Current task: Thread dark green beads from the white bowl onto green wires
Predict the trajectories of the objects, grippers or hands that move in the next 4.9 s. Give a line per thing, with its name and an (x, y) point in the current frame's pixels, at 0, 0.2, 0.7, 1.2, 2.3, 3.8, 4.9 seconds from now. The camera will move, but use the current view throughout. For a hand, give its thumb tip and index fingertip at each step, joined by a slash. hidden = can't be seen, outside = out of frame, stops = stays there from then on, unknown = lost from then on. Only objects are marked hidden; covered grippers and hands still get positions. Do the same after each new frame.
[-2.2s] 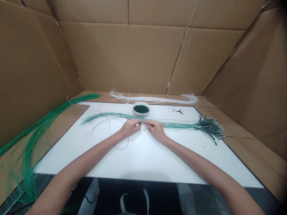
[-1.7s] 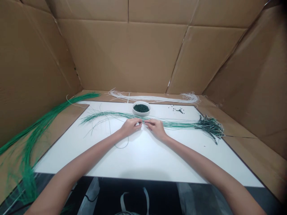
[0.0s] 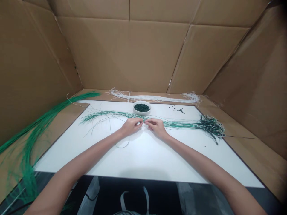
left hand: (142, 124)/(143, 124) (142, 124)/(143, 124) (142, 124)/(143, 124) (142, 125)/(143, 122) (142, 124)/(141, 123) (137, 115)/(137, 117) (141, 121)/(142, 121)
right hand: (146, 123)/(145, 122) (146, 123)/(145, 122) (146, 123)/(145, 123) (146, 124)/(143, 124) (150, 120)/(148, 121) (143, 106)/(140, 107) (145, 120)/(143, 119)

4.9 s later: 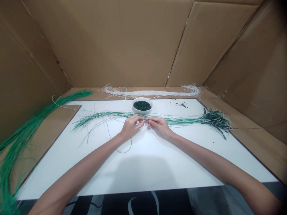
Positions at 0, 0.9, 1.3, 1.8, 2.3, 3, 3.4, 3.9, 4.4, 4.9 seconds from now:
right hand: (149, 121)/(145, 120) (148, 121)/(145, 120) (149, 120)/(147, 123) stops

